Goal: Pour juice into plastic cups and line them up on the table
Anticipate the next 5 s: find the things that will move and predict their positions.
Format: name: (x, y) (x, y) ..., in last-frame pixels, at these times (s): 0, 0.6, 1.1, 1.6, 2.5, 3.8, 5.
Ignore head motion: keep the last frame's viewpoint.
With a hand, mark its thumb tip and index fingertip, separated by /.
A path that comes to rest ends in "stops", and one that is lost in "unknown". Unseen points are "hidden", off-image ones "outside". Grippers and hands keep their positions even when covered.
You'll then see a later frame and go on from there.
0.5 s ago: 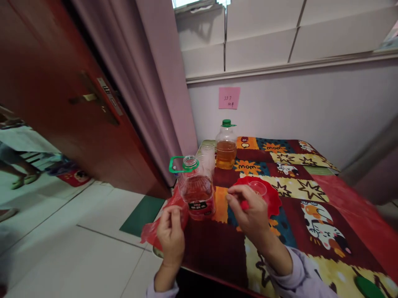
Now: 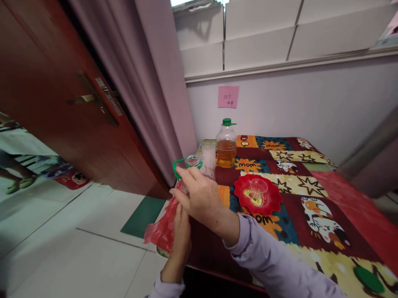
open juice bottle with pink label and green handle: (192, 180) (207, 191) (213, 186) (216, 183) (216, 187) hidden (214, 189)
left hand: (190, 202)/(185, 195) (193, 199)/(196, 197) (198, 189)/(200, 186) (196, 192)/(199, 190) (194, 194)/(205, 187) unknown
right hand: (172, 189)/(174, 170) (203, 184)/(203, 176) (217, 183)/(216, 175) (211, 199)/(232, 165) (204, 209)/(229, 168) (209, 201)/(233, 162) (221, 196)/(226, 176)

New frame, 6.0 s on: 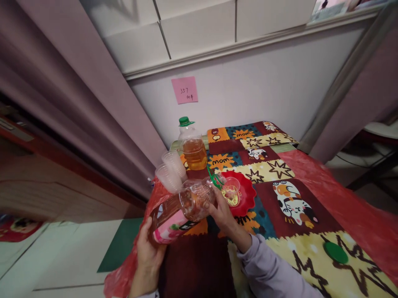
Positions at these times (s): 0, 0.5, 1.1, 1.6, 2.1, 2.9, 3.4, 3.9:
right hand: (203, 202)/(202, 186) (210, 193)/(201, 186) (211, 192)/(203, 185) (212, 192)/(205, 184) (213, 191)/(207, 182) stops

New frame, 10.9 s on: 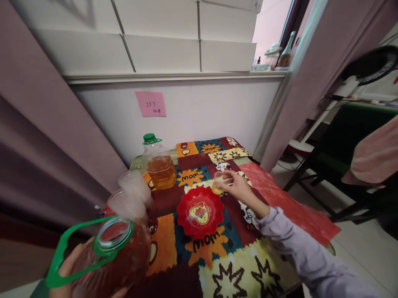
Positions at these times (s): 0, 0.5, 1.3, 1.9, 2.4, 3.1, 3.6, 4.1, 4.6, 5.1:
open juice bottle with pink label and green handle: hidden hidden (117, 267) (122, 267) (130, 262) (125, 266) (128, 259) (134, 256) (131, 256) (135, 252)
clear plastic cup: (221, 183) (246, 158) (242, 160) stops
clear plastic cup: hidden hidden hidden hidden hidden (117, 196) (202, 207) (200, 214) (201, 206) (202, 210)
right hand: (216, 185)/(220, 175) (242, 158)/(249, 152) (236, 154)/(243, 150) (136, 207)/(128, 201) (126, 210)/(127, 213) (124, 193)/(126, 196) (204, 208)/(204, 212) (205, 206)/(202, 199) (196, 211)/(203, 192) (197, 212)/(208, 189)

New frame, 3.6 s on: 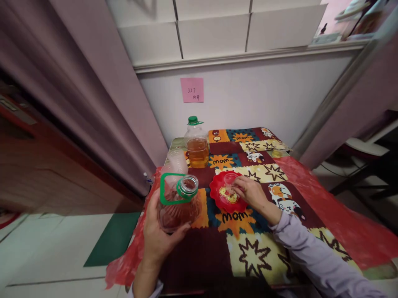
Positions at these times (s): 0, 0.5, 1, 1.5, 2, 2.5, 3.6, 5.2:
open juice bottle with pink label and green handle: (178, 204) (182, 204) (180, 203) (182, 202) (195, 205) (193, 205) (193, 205) (185, 214)
left hand: (187, 219)/(159, 190) (191, 219)/(163, 189) (188, 216)/(162, 187) (190, 216)/(162, 188) (209, 216)/(189, 184) (152, 206)/(147, 198) (157, 211)/(163, 204) (148, 217)/(149, 212)
right hand: (233, 187)/(232, 190) (236, 183)/(233, 177) (225, 188)/(232, 174) (228, 187)/(240, 170) (208, 215)/(205, 189) (213, 210)/(209, 189) (211, 215)/(211, 185) (212, 211)/(209, 183)

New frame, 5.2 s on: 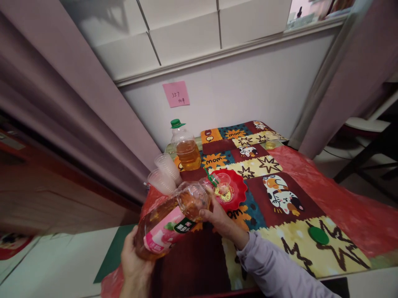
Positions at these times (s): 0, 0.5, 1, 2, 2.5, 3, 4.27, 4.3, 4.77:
left hand: (139, 226)/(141, 221) (140, 224)/(141, 222) (142, 222)/(143, 220) stops
right hand: (197, 214)/(200, 185) (199, 210)/(199, 185) (200, 206)/(200, 184) (200, 205)/(200, 186) stops

